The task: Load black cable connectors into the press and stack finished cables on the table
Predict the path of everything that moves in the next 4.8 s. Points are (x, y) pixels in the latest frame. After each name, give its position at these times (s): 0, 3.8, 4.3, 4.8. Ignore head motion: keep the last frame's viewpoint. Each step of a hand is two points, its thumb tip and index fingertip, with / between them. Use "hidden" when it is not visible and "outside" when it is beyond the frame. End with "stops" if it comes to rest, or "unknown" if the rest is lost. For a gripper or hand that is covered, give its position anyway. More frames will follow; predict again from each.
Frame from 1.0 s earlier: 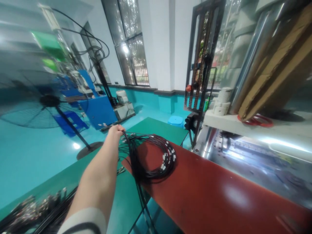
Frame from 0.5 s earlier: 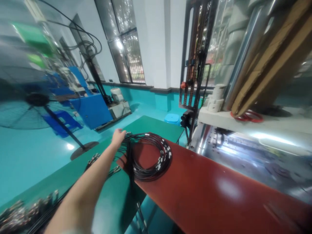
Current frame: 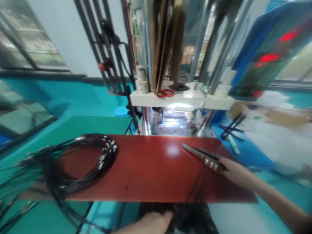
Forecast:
small bunch of black cables with metal connectors: (191, 198) (137, 165) stops

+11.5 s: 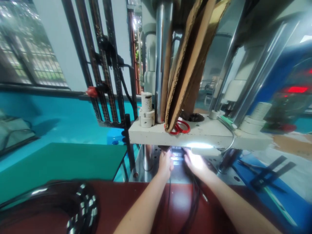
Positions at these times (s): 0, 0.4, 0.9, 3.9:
left hand: (170, 147)/(171, 152) (172, 151)/(172, 155) (172, 152)/(172, 155) (176, 155)/(179, 156)
right hand: (186, 156)/(183, 152) (187, 154)/(185, 150) (184, 152)/(182, 150) (214, 173)/(200, 165)

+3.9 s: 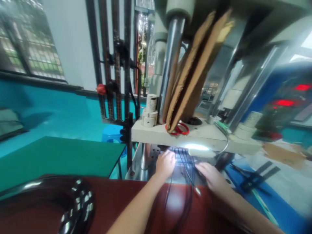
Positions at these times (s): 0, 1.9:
left hand: (173, 156)/(176, 157) (183, 154)/(181, 150)
right hand: (208, 175)/(196, 167) (195, 156)/(188, 154)

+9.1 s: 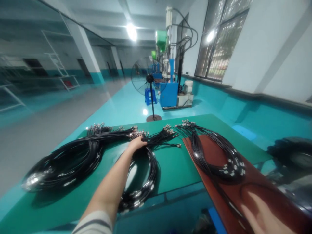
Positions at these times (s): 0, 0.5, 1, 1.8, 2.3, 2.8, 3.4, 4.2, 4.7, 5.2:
bunch of black cables with metal connectors: (151, 169) (149, 169) (188, 200) (177, 197) (184, 202) (190, 208) outside hidden outside outside
single thin black cable: hidden hidden hidden (94, 172) (84, 113) hidden hidden hidden hidden hidden
left hand: (147, 143)/(143, 138) (138, 131)/(137, 128) (197, 154)/(201, 150) (151, 156)/(149, 142) (83, 116)/(82, 120) (102, 129)/(105, 128) outside unknown

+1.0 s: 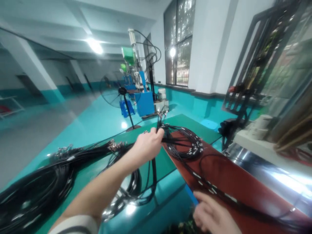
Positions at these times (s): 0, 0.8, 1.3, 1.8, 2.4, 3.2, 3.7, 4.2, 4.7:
bunch of black cables with metal connectors: (154, 172) (150, 177) (156, 180) (162, 182) (202, 186) outside (261, 224) (252, 222) (240, 207)
single thin black cable: hidden (68, 182) (47, 134) hidden hidden hidden hidden hidden hidden
left hand: (157, 140)/(161, 137) (126, 154)/(123, 144) (46, 136)/(45, 141) (71, 147)/(75, 146) (231, 177)/(230, 185) outside unknown
right hand: (200, 201)/(193, 187) (165, 174)/(165, 164) unknown

